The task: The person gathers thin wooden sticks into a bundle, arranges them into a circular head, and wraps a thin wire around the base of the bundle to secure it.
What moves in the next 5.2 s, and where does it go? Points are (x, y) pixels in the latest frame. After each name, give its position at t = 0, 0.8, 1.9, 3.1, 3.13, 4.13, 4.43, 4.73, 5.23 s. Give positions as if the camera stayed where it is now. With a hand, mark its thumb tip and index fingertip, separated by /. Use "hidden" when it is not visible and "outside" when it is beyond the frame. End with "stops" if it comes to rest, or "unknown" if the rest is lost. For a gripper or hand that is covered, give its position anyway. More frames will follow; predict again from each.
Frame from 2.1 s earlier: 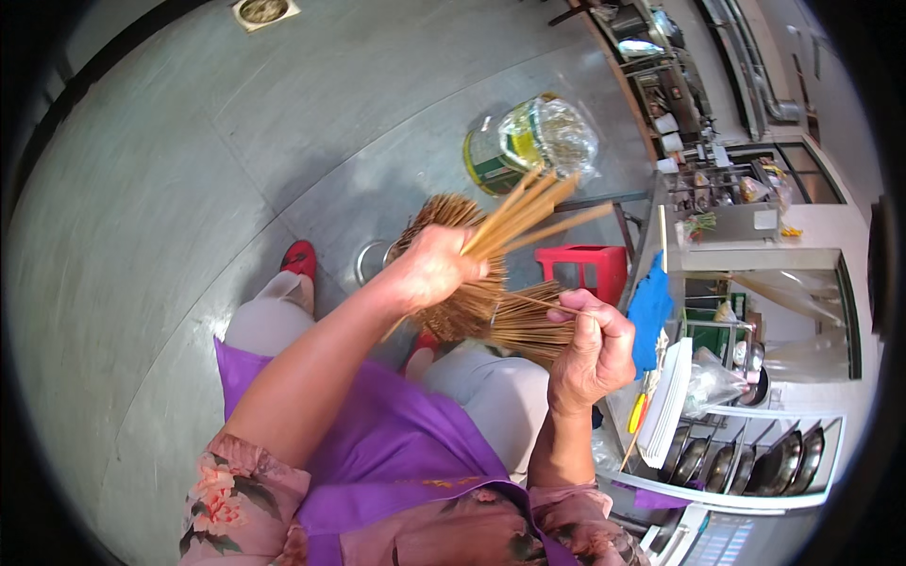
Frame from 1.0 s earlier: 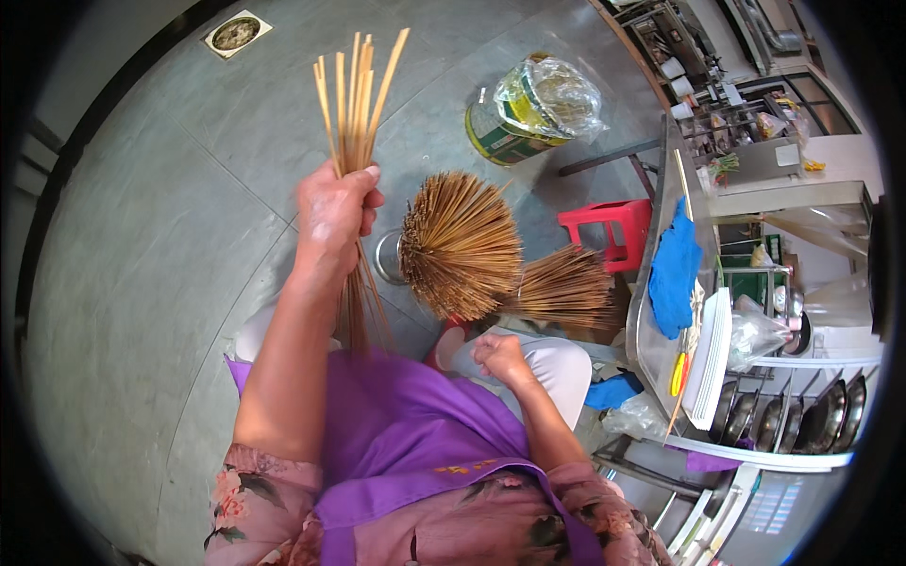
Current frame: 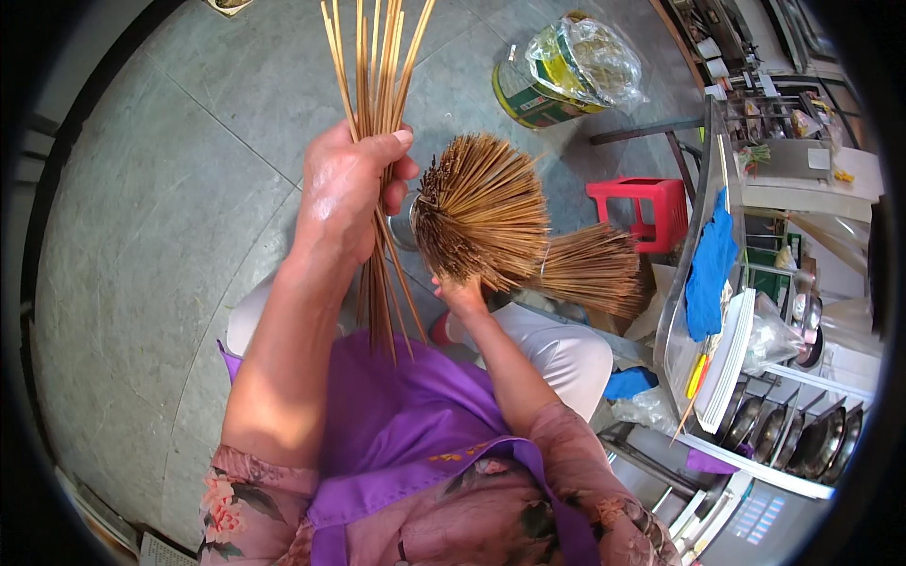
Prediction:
small bunch of thin wooden sticks: (375, 167) (332, 169) (304, 170) (302, 150) (297, 148) (313, 158) (311, 156) stops
large fanned stick bundle in metal can: (478, 212) (449, 212) (435, 200) stops
left hand: (405, 132)/(403, 133) (354, 132)/(355, 136) (318, 136)/(323, 132) (324, 116)/(331, 126) (317, 113)/(324, 125) (328, 117)/(334, 135) (326, 119)/(332, 133) unknown
right hand: (437, 265)/(445, 256) (396, 285)/(397, 285) (445, 234)/(446, 227) (502, 107)/(500, 96) (476, 150)/(476, 137) (430, 227)/(427, 213) stops

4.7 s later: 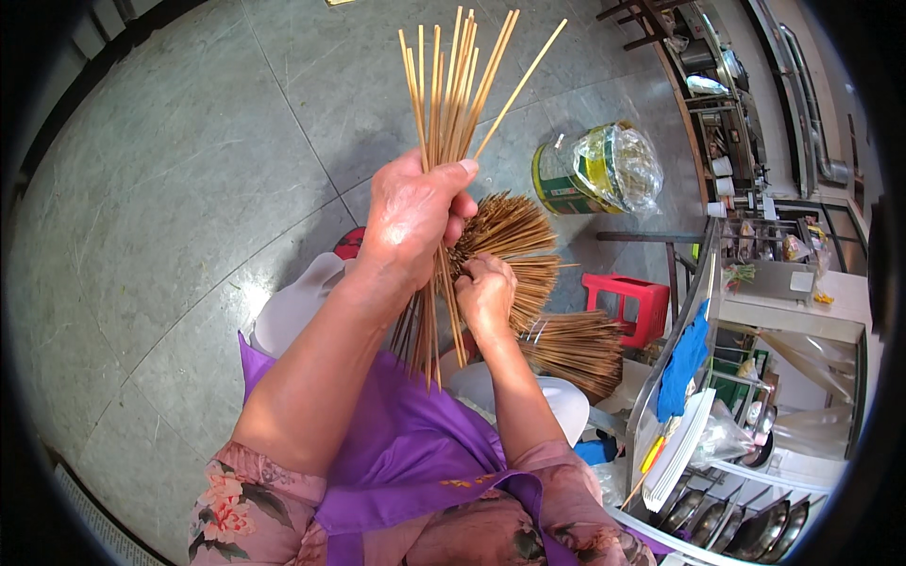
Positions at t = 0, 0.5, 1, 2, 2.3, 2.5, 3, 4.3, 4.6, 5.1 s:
small bunch of thin wooden sticks: (440, 186) (434, 186) (431, 188) (434, 188) (433, 187) (433, 186) hidden (522, 242) (469, 206) (460, 196)
right hand: (464, 278)/(467, 265) (462, 278)/(465, 266) (462, 283)/(467, 275) (461, 289)/(462, 279) (459, 284)/(460, 277) (457, 284)/(458, 281) (453, 283)/(457, 278) (733, 271)/(742, 242) (572, 269)/(577, 250) (438, 325)/(435, 308)

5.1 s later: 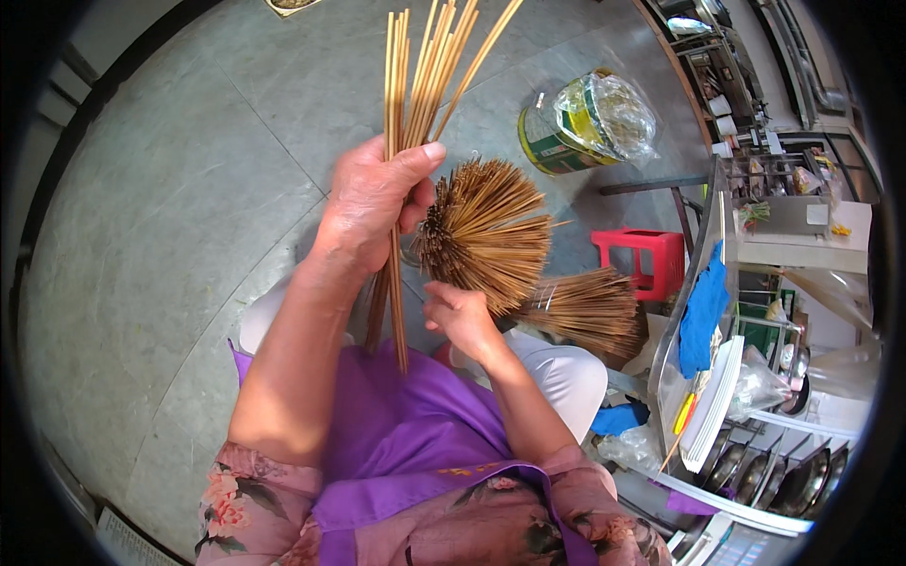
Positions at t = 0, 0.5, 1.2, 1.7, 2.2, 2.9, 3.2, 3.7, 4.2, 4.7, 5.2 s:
small bunch of thin wooden sticks: (405, 170) (403, 171) (400, 173) (407, 173) (405, 170) (407, 170) (405, 169) (404, 170) (415, 179) (444, 189) (394, 165)
right hand: (431, 306)/(428, 290) (467, 289)/(469, 275) (466, 293)/(470, 278) (450, 271)/(449, 254) (451, 263)/(451, 254) (452, 264)/(453, 257) (458, 267)/(459, 258) (455, 268)/(458, 260) (472, 264)/(476, 260) (638, 218)/(661, 190) (537, 176)/(541, 157)

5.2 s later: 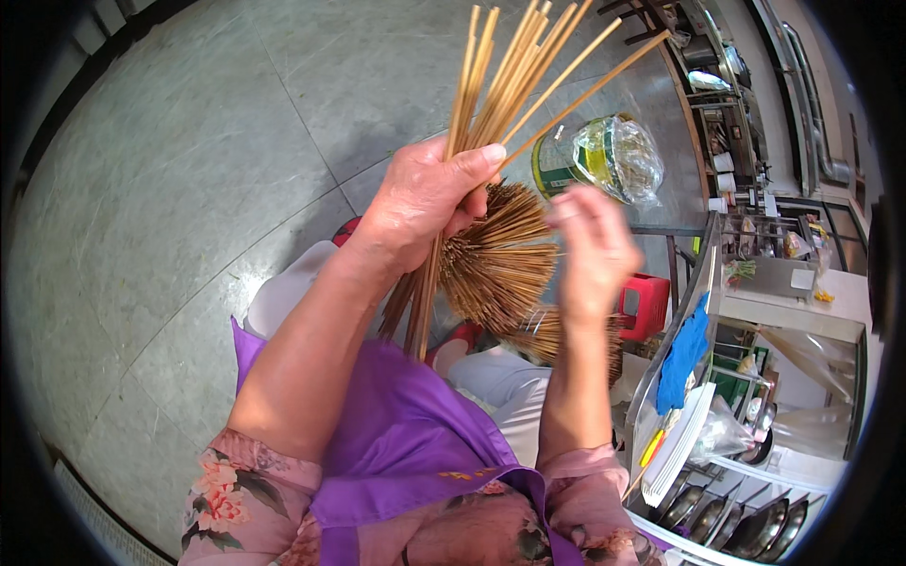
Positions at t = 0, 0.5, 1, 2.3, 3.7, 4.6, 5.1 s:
small bunch of thin wooden sticks: (460, 173) (465, 176) (459, 172) (474, 179) (419, 158) (409, 158) (410, 156)
large fanned stick bundle in metal can: (495, 255) (495, 255) (495, 255) (501, 256) (493, 232) stops
left hand: (511, 158)/(499, 181) (510, 163)/(489, 177) (500, 158)/(481, 174) (508, 166)/(489, 179) (456, 142)/(443, 154) (442, 140)/(438, 147) (443, 141)/(439, 148)
right hand: (578, 211)/(585, 195) (458, 267)/(468, 262) (464, 264)/(470, 266) (456, 317)/(456, 317) (410, 292)/(405, 287) (460, 249)/(464, 234) (466, 242)/(465, 241)

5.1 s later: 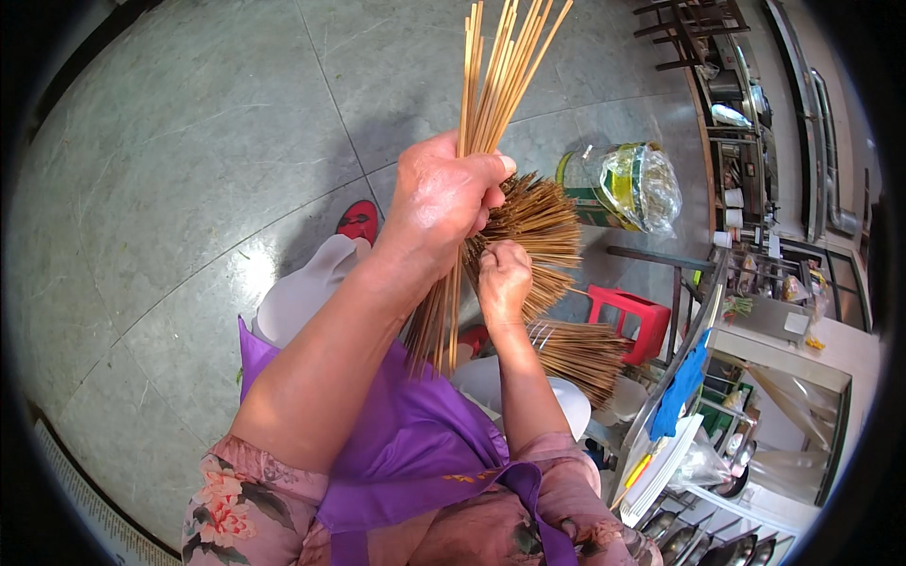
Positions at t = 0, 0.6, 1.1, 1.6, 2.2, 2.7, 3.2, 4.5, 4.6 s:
small bunch of thin wooden sticks: (470, 170) (466, 172) (464, 174) (477, 184) (492, 197) (526, 236) (528, 268) (476, 185) (477, 185)
single thin wooden stick: hidden hidden hidden hidden (541, 270) (664, 311) (655, 311) hidden hidden
right hand: (490, 254)/(490, 252) (502, 268)/(504, 265) (494, 271)/(497, 257) (485, 268)/(483, 259) (582, 270)/(586, 263) (702, 322)/(733, 305) (672, 309)/(689, 308) (475, 277)/(495, 261) (473, 276)/(493, 258)

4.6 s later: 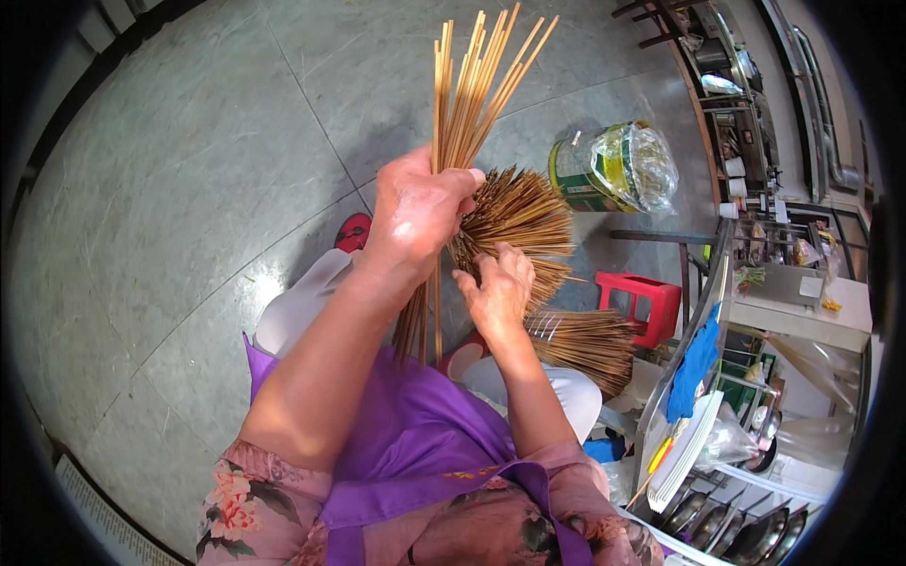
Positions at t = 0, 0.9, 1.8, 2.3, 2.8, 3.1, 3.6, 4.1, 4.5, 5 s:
small bunch of thin wooden sticks: (444, 187) (450, 189) (453, 191) (455, 193) (456, 194) (457, 193) (457, 194) (457, 195) (486, 210) (504, 216)
single thin wooden stick: hidden hidden hidden hidden hidden hidden hidden hidden (541, 261) (630, 234)
left hand: (479, 173)/(468, 175) (484, 180)/(475, 183) (489, 181)/(479, 184) stops
right hand: (466, 275)/(485, 256) (483, 271)/(483, 253) (472, 272)/(474, 261) (476, 266)/(478, 264) (503, 277)/(502, 274) (503, 269)/(498, 259) (486, 270)/(488, 262) (480, 269)/(480, 264) (574, 267)/(580, 258) (748, 243)/(755, 203)

